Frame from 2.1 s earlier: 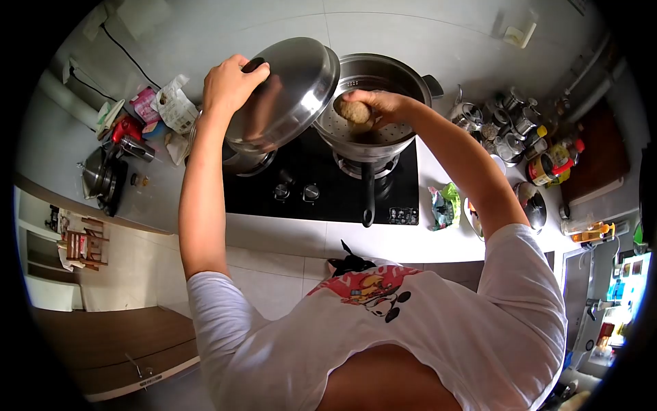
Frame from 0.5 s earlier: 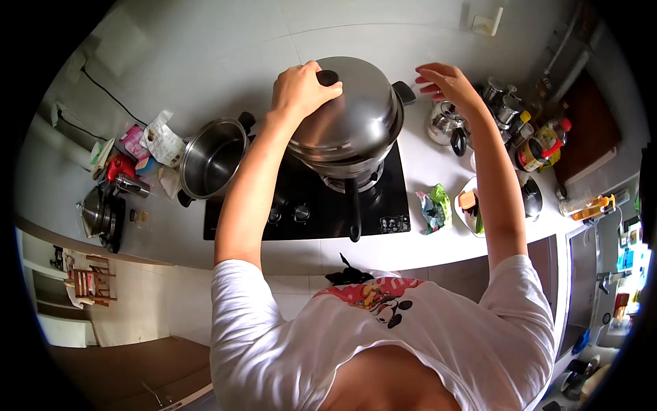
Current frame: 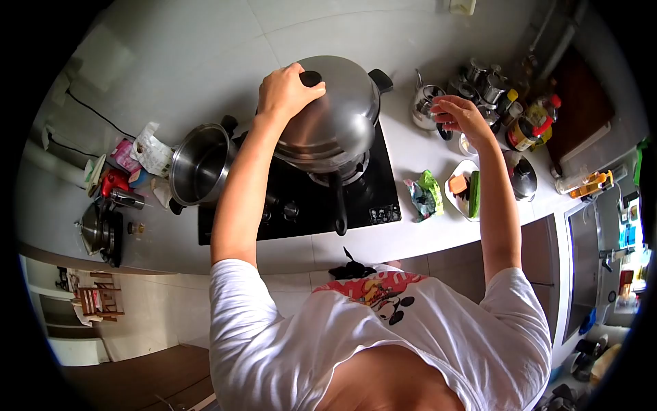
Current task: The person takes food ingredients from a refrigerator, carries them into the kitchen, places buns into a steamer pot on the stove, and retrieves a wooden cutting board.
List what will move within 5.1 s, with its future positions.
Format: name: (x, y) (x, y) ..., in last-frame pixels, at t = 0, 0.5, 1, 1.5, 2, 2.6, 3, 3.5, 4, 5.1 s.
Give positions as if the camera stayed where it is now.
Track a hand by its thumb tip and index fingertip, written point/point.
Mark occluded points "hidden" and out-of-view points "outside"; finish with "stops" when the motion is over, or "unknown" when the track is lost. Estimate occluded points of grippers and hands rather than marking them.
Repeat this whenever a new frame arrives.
green plastic food bag: (424, 195) (424, 195) (424, 195) (424, 195) (422, 189) (461, 171) (547, 186) (550, 186) (553, 198) (566, 212)
white plate covered with a small steel lid: (523, 178) (523, 178) (523, 178) (523, 178) (523, 178) (523, 178) (523, 178) (528, 175) (524, 174) (541, 176)
left hand: (321, 86)/(299, 73) (331, 91)/(304, 62) (416, 219)/(416, 210) (420, 248)/(409, 234) (426, 213)/(421, 208) (458, 208)/(451, 188) (518, 210)/(514, 197) (513, 194)/(506, 193) (507, 195)/(504, 191) (532, 197)/(527, 191)
right hand: (443, 102)/(435, 102) (459, 136)/(451, 133) (450, 202)/(442, 205) (440, 233)/(448, 221) (429, 204)/(439, 192) (462, 197)/(469, 171) (548, 194)/(552, 186) (551, 191)/(553, 187) (556, 205)/(557, 200) (567, 217)/(568, 217)

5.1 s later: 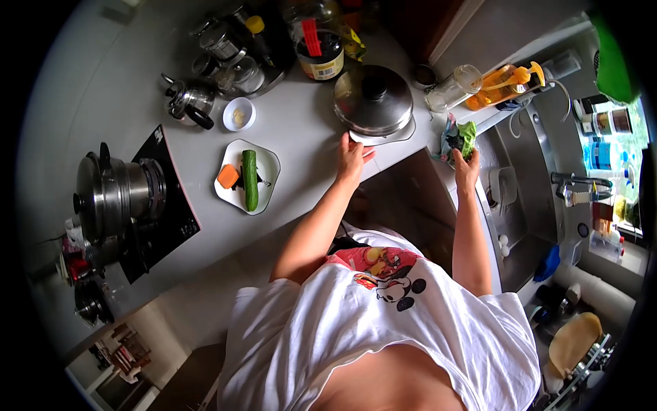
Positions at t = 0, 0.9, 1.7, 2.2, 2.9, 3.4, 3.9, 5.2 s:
white plate covered with a small steel lid: (374, 104) (389, 106) stops
brown wooden cutting board: (421, 23) (421, 23) (421, 23) outside outside outside hidden hidden
white plastic cutting board: (455, 29) (455, 29) (455, 29) (455, 29) (455, 29) (455, 29) outside outside
left hand: (362, 142)/(356, 132) (242, 202)/(232, 197) (307, 133)/(285, 95) (394, 56)/(375, 28) (443, 28)/(426, 18) (459, 36)/(455, 34) (422, 15)/(448, 27) outside
right hand: (456, 150)/(465, 145) (287, 172)/(287, 157) (435, 48)/(428, 38) unknown

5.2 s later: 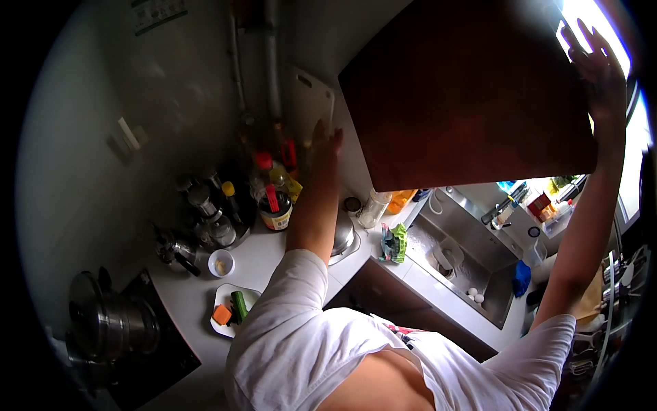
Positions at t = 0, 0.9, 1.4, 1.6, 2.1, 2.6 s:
brown wooden cutting board: (472, 98) (448, 121) (432, 207) (402, 259) (296, 351) outside
white plastic cutting board: (311, 108) (302, 120) stops
left hand: (318, 120)/(322, 120) (340, 167)/(357, 175) (318, 237)/(335, 232) (295, 297)/(305, 283) (239, 399)/(245, 396) outside
right hand: (581, 61)/(581, 23) (569, 52)/(552, 27) (598, 151)/(584, 118) (562, 180)/(541, 160) (395, 254)/(376, 252) (240, 383)/(240, 386)

